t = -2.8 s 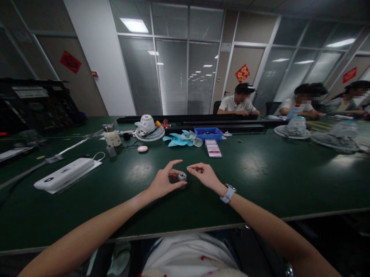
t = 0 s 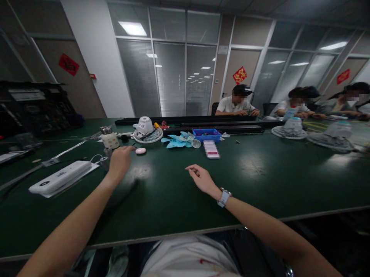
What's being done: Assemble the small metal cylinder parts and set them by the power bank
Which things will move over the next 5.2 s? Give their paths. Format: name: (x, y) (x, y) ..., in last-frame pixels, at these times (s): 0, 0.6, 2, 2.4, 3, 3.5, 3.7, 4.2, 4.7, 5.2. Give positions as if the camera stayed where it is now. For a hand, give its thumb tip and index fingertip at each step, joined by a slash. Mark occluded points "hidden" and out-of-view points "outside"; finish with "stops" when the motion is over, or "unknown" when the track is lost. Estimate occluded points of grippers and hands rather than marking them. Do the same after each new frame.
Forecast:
small metal cylinder: (105, 163) (105, 163) (105, 163) (105, 163) (108, 164) (163, 168) (176, 178) (177, 181) (177, 179) (161, 167)
tiny dark metal part: hidden hidden hidden hidden hidden hidden hidden hidden (185, 170) (184, 178)
left hand: (128, 153)/(135, 148) (106, 156)/(110, 153) unknown
right hand: (190, 170)/(186, 170) (189, 171)/(185, 170) (189, 171)/(186, 169) (189, 171)/(186, 170) (190, 171)/(186, 170) (188, 171)/(185, 170) (184, 175)/(181, 172) (179, 179)/(176, 176) (186, 171)/(184, 170) (186, 180)/(183, 177)

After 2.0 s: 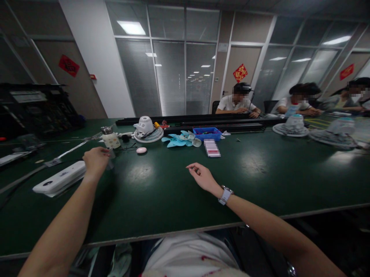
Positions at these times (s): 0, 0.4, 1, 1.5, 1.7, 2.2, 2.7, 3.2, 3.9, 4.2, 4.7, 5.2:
small metal cylinder: (110, 164) (110, 164) (109, 163) (164, 167) (176, 176) (177, 180) (177, 178) (161, 166) (135, 165) (126, 165) (109, 164) (109, 164)
tiny dark metal part: hidden hidden hidden hidden hidden hidden (185, 168) (184, 177) (186, 179) (186, 179) hidden hidden
right hand: (190, 170)/(187, 168) (190, 170)/(187, 168) (190, 170)/(187, 168) (188, 170)/(186, 169) (184, 173)/(181, 171) (179, 178)/(177, 175) (186, 170)/(184, 169) (186, 179)/(184, 176) (191, 170)/(192, 172) (192, 170)/(192, 172) (196, 169)/(195, 167) (195, 169)/(194, 168)

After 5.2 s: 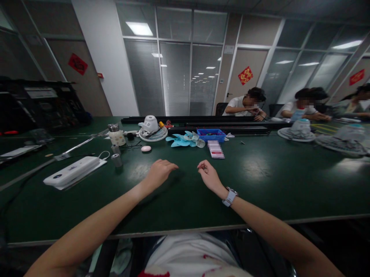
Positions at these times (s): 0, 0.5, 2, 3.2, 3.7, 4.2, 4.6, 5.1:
small metal cylinder: (117, 161) hidden (174, 167) (177, 169) (125, 151) (123, 155) (120, 160) (120, 160)
left hand: (173, 168)/(178, 168) (118, 152)/(117, 150) (178, 173)/(175, 157) (181, 176)/(179, 160) (129, 153)/(125, 149) (124, 156)/(119, 154) (183, 176)/(184, 164) (187, 180)/(194, 174)
right hand: (200, 169)/(198, 168) (199, 170)/(197, 169) (192, 171)/(190, 169) (188, 178)/(187, 176) (190, 175)/(186, 173) (192, 174)/(187, 172) (200, 165)/(193, 163) (201, 167)/(193, 165)

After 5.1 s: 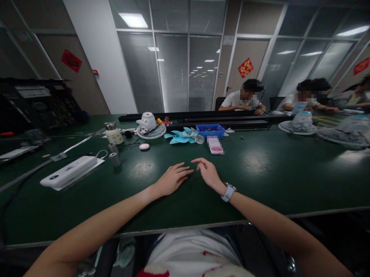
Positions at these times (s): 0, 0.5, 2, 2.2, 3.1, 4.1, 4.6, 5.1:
small metal cylinder: (115, 159) (115, 159) (115, 159) (115, 159) (179, 171) (169, 165) (145, 164) (123, 162)
left hand: (186, 178)/(193, 171) (164, 161)/(169, 157) (116, 152)/(112, 151) unknown
right hand: (200, 164)/(192, 162) (199, 165)/(192, 164) (198, 166)/(192, 165) (198, 167)/(192, 165) (191, 169)/(187, 167) (187, 178)/(184, 175) (189, 177)/(186, 174) (188, 175)/(187, 171)

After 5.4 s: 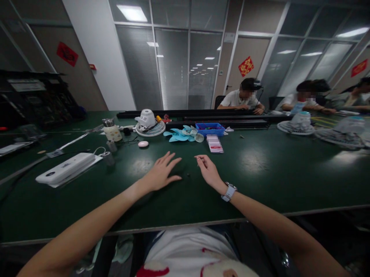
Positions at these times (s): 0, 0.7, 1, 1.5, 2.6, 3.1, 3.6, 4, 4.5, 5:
small metal cylinder: (109, 158) (109, 158) (109, 158) hidden hidden (144, 155) (182, 173) stops
left hand: (178, 173)/(179, 157) (187, 181)/(193, 177) (178, 171)/(184, 172) (110, 145)/(109, 145) unknown
right hand: (198, 158)/(195, 158) (198, 158)/(195, 160) (199, 159)/(195, 160) (196, 161)/(194, 162) (195, 162)/(195, 162) (195, 163)/(194, 163) (186, 172)/(184, 168) (185, 172)/(184, 173) (186, 173)/(185, 173) (192, 172)/(192, 172)

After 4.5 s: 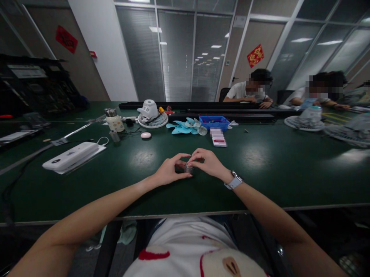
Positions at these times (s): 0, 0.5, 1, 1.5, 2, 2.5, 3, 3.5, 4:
small metal cylinder: (188, 168) (187, 166) (161, 152) (137, 150) (112, 147) (112, 147) (112, 147) hidden hidden
left hand: (191, 177)/(190, 157) (190, 175)/(189, 155) (165, 156)/(164, 150) unknown
right hand: (188, 165)/(187, 165) (195, 164)/(195, 164) (196, 162)/(192, 163) (199, 162)/(195, 161) (203, 158)/(200, 156) stops

